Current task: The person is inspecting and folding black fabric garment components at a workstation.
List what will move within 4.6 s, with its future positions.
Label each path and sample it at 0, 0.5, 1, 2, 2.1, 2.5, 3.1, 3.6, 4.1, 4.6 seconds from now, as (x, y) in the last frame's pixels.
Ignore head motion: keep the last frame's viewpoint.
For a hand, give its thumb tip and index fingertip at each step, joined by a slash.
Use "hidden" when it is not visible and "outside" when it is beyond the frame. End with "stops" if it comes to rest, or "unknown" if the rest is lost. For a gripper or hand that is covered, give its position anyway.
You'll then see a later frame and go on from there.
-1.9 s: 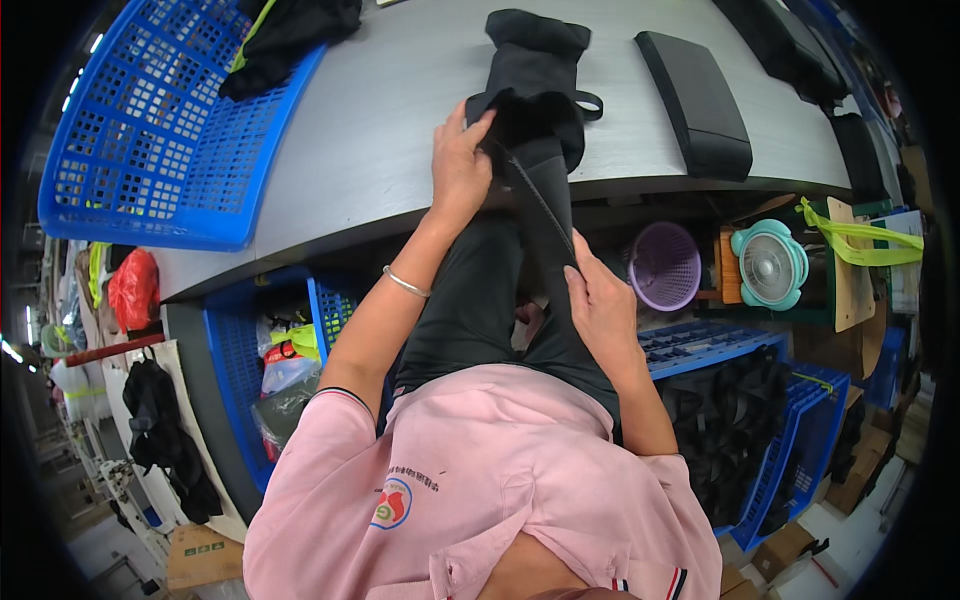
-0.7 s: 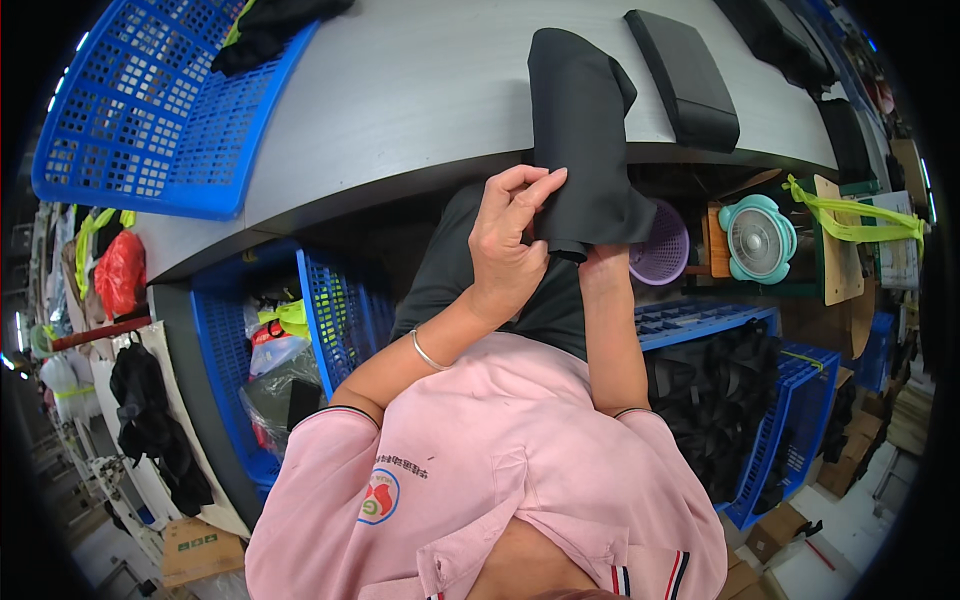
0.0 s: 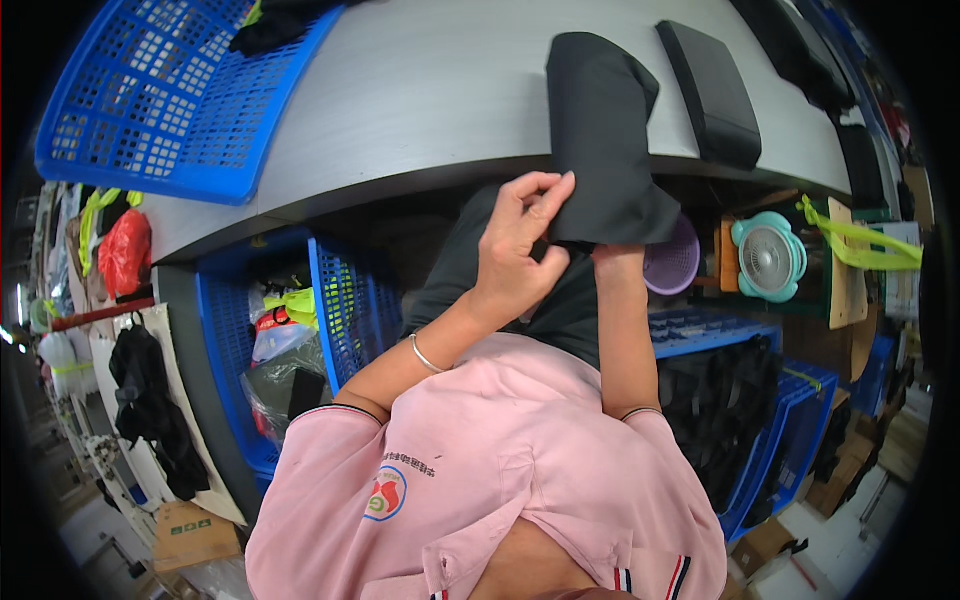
black fabric pouch with loop: (603, 142) (584, 111) (584, 118) (533, 153) (499, 185) (531, 219) (525, 252) (530, 247) (524, 236) (529, 226)
left hand: (554, 239)/(572, 183) (492, 188)/(491, 152) (526, 194)/(535, 192) (461, 203)/(454, 185) (460, 186)/(463, 176) (483, 212)/(499, 208) (511, 241)/(511, 214) (529, 249)/(528, 230) (523, 237)/(524, 216) (545, 259)/(542, 234)
right hand: (620, 178)/(606, 157) (583, 159)/(567, 148) (541, 193)/(548, 184) (496, 237)/(499, 221) (490, 262)/(486, 241) (585, 221)/(583, 226) (577, 251)/(567, 240) (570, 246)/(572, 230) (629, 259)/(611, 252) (589, 291)/(607, 276)

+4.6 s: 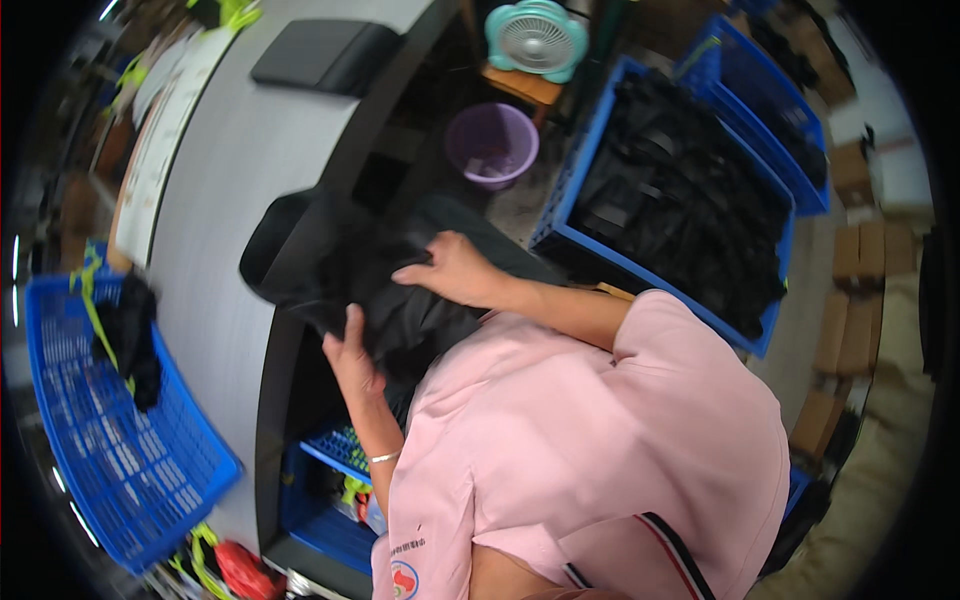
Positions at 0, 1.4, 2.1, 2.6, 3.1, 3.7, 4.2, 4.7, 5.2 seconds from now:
black fabric pouch with loop: (360, 282) (695, 173) hidden hidden hidden hidden hidden hidden hidden
black fabric pouch with loop: hidden hidden hidden hidden (160, 298) (204, 256) (258, 188) (254, 206) (343, 198)
black fabric pouch with loop: hidden hidden hidden hidden (149, 368) (235, 330) (209, 348) (201, 344) (201, 344)
left hand: (354, 305)/(345, 290) (429, 590)/(488, 583) (351, 546)/(397, 498) (146, 301)/(131, 309) (139, 301)/(140, 306) (243, 299)/(239, 289) (201, 342)/(195, 331) (284, 246)/(255, 226) (441, 250)/(426, 233)
right hand: (400, 278)/(404, 250) (708, 205)/(713, 196) (441, 199)/(431, 175) (279, 217)/(265, 202) (282, 218)/(269, 202) (247, 259)/(225, 231) (297, 193)/(289, 188) (317, 210)/(309, 184) (306, 148)/(304, 135)

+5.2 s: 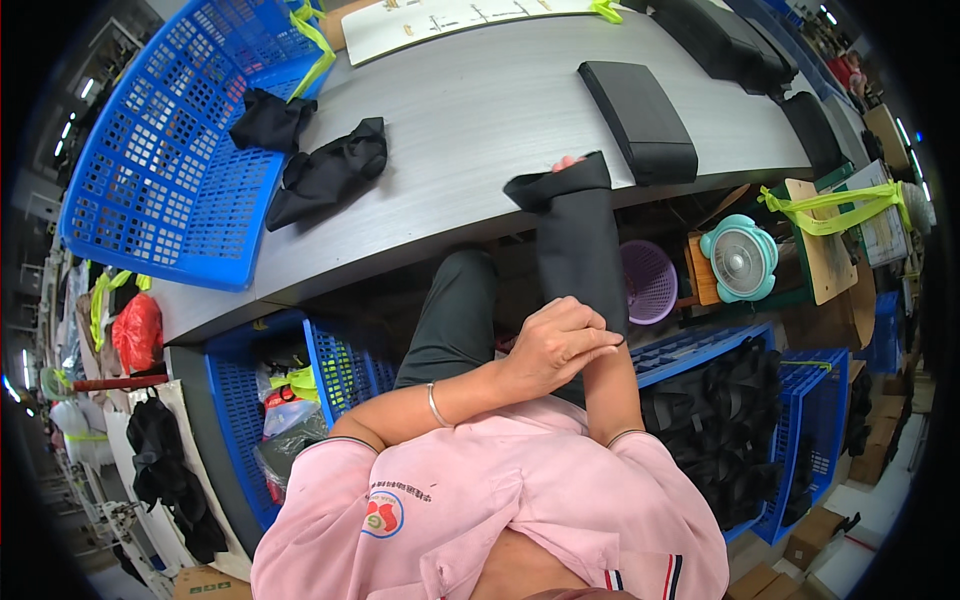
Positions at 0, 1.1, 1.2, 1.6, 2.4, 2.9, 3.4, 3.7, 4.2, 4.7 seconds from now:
black fabric pouch with loop: (578, 243) (562, 243) (560, 230) (508, 220) (513, 280) (505, 309) (501, 330) (444, 298) (476, 305) (464, 281)
left hand: (610, 356)/(617, 340) (580, 338)/(554, 267) (560, 326)/(553, 288) (476, 195)/(485, 201) (507, 252)/(507, 244) (444, 240)/(471, 241) (531, 255)/(525, 220) (468, 230)/(460, 194) (473, 278)/(481, 243) (462, 308)/(470, 275)
right hand: (577, 172)/(581, 159) (555, 178)/(551, 159) (564, 185)/(560, 168) (490, 208)/(488, 191) (525, 251)/(555, 209) (525, 241)/(509, 248) (444, 318)/(440, 323) (531, 281)/(526, 282) (548, 216)/(537, 217) (540, 252)/(542, 226)

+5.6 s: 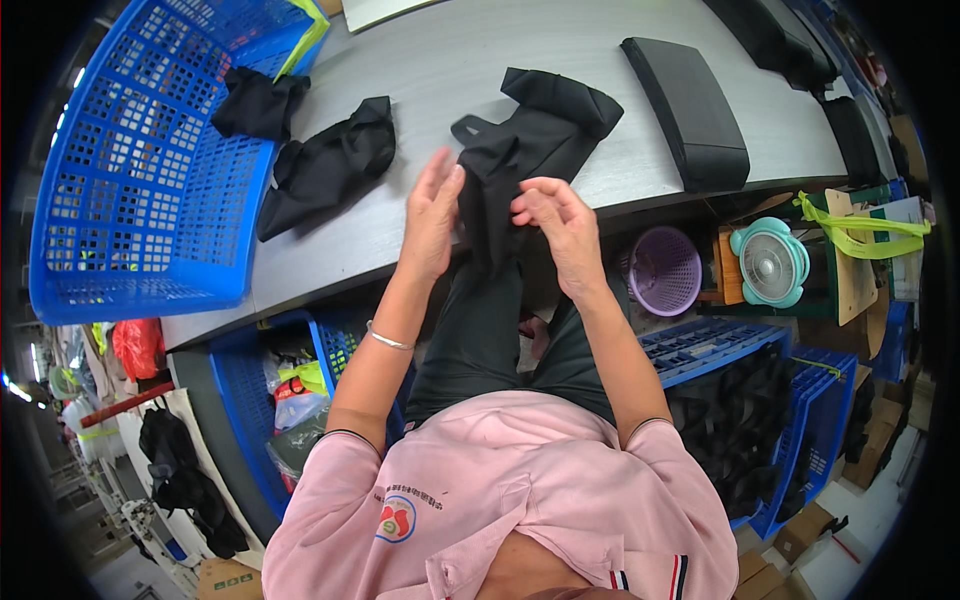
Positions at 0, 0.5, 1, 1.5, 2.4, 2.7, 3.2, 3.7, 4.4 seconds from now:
black fabric pouch with loop: (528, 150) (527, 140) (536, 121) (536, 121) (536, 121) (551, 119) (572, 181) (583, 210) (577, 227)
flat black padding sheet: hidden hidden (683, 105) (677, 81) (555, 293) (564, 273) (568, 284) (582, 311) (580, 319)
left hand: (462, 175)/(459, 156) (507, 176)/(524, 159) (474, 161)/(464, 136) (556, 260)/(553, 184) (494, 235)/(496, 211) (509, 181)/(531, 139) (539, 296)/(560, 235) (551, 301)/(547, 245) (556, 319)/(566, 279)
right hand: (536, 194)/(528, 188) (537, 191)/(540, 183) (658, 117)/(676, 107) (671, 178)/(674, 173) (573, 345)/(577, 312) (585, 300)/(590, 262) (578, 217)/(577, 190) (606, 237)/(590, 213) (607, 250)/(585, 226)

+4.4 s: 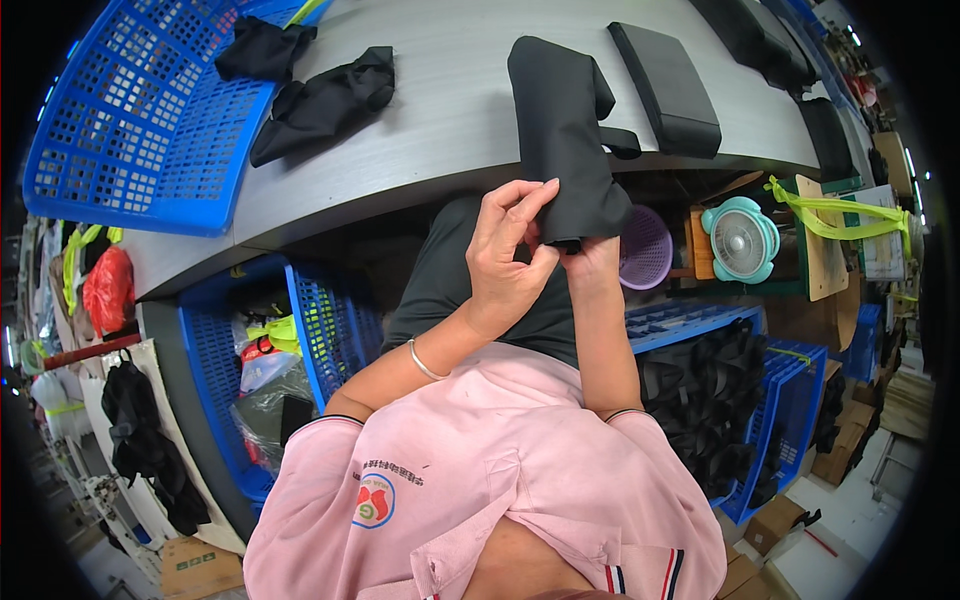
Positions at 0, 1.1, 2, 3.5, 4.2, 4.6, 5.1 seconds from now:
black fabric pouch with loop: (567, 138) (541, 114) (530, 103) (523, 228) (588, 292) (690, 409) hidden
left hand: (542, 237)/(555, 188) (479, 211)/(473, 165) (499, 206)/(514, 205) (498, 244)/(496, 224) (515, 240)/(546, 246) (545, 291)/(550, 274) (509, 259)/(514, 241)
right hand: (590, 181)/(569, 163) (520, 165)/(525, 153) (495, 197)/(493, 164) (588, 236)/(582, 235) (595, 286)/(596, 272) (703, 427)/(710, 426) (629, 392)/(646, 388)

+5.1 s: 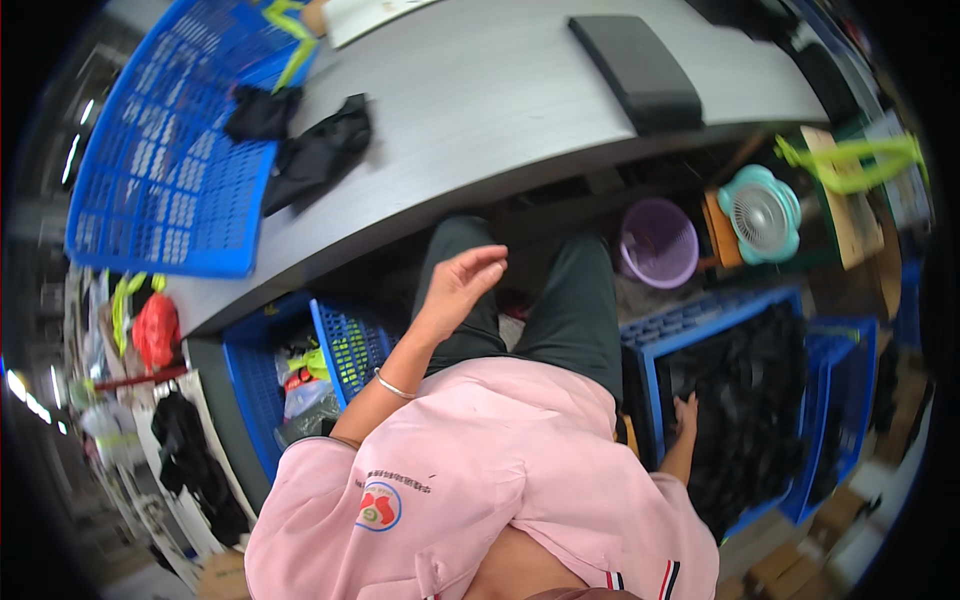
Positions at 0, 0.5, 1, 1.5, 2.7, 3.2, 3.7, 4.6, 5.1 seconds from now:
black fabric pouch with loop: (321, 153) (321, 153) (366, 163) (396, 169) (450, 203) (491, 213) (462, 210) (509, 297) (491, 271)
left hand: (497, 270)/(502, 252) (378, 144)/(353, 157) (368, 197)/(366, 189) (426, 208)/(428, 199) (529, 302)/(530, 282) (549, 313)/(549, 315) (405, 163)/(413, 169) (498, 258)/(506, 263) (405, 173)/(431, 150)
right hand: (673, 397)/(692, 391) (646, 307)/(647, 292) (450, 190)/(429, 158) (463, 207)/(464, 205) (429, 209)/(424, 206) (461, 188)/(461, 181) (440, 254)/(445, 244) (464, 197)/(471, 211) (442, 273)/(439, 287)

